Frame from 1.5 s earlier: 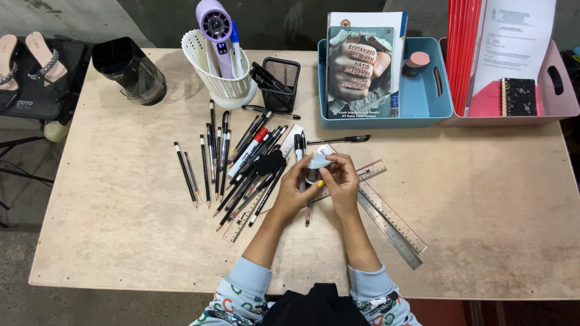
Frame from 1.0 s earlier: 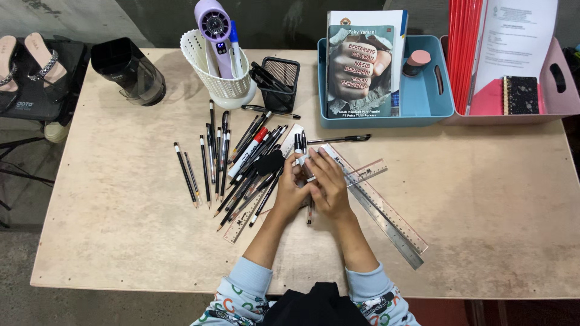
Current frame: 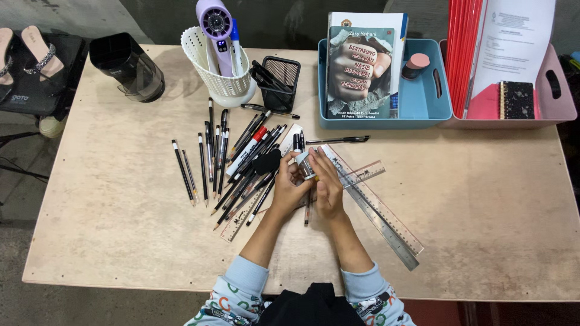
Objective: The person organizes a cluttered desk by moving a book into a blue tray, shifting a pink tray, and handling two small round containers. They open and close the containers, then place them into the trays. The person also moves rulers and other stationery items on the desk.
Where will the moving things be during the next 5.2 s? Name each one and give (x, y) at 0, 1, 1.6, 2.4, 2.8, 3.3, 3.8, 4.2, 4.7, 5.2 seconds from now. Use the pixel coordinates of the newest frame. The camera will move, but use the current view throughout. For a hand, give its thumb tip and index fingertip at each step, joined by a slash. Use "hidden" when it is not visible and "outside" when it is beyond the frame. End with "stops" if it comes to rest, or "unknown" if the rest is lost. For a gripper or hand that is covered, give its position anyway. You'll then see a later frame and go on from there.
small round container with light blue lid: (304, 166) (322, 164) (309, 165) (313, 169) (307, 167) (304, 167) (296, 161) (295, 157) (292, 154) (300, 159)
left hand: (315, 179)/(299, 152) (325, 185)/(314, 152) (314, 175)/(306, 152) (316, 180)/(311, 155) (317, 177)/(308, 153) (314, 180)/(299, 155) (292, 160)/(293, 154) (292, 160)/(295, 157) (286, 159)/(289, 155) (300, 166)/(289, 148)
right hand: (321, 179)/(309, 157) (335, 173)/(331, 153) (326, 182)/(323, 151) (326, 179)/(318, 150) (319, 188)/(316, 155) (336, 176)/(337, 142) (306, 189)/(320, 148) (300, 186)/(311, 150) (291, 191)/(305, 154) (301, 191)/(320, 152)

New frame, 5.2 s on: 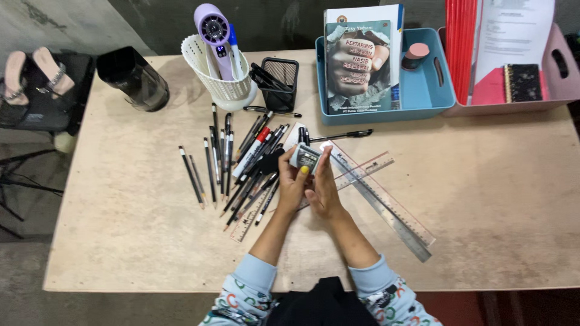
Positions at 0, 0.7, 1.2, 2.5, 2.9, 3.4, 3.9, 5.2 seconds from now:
small round container with light blue lid: (305, 159) (303, 158) (305, 162) (306, 157) (317, 160) (315, 162) (320, 160) (307, 160)
left hand: (305, 166)/(294, 149) (308, 169)/(294, 151) (295, 164)/(304, 161) (307, 168)/(294, 156) (316, 176)/(307, 165) (315, 176)/(307, 168) (315, 174)/(308, 166) (300, 167)/(296, 159)
right hand: (307, 190)/(325, 152) (328, 177)/(318, 151) (312, 185)/(317, 151) (324, 170)/(335, 140) (320, 180)/(314, 154) (315, 186)/(309, 162) (326, 178)/(318, 156) (309, 181)/(324, 147)

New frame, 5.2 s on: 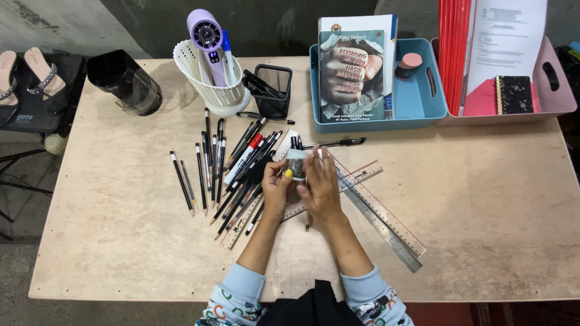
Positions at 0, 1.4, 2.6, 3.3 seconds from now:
small round container with light blue lid: (296, 165) (335, 159) (408, 81) (405, 71)
left hand: (290, 172)/(286, 164) (326, 172)/(325, 151) (401, 107)/(399, 84) (399, 102)/(398, 80)
right hand: (298, 186)/(313, 152) (334, 166)/(343, 155) (405, 86)/(410, 82) (399, 77)/(412, 70)

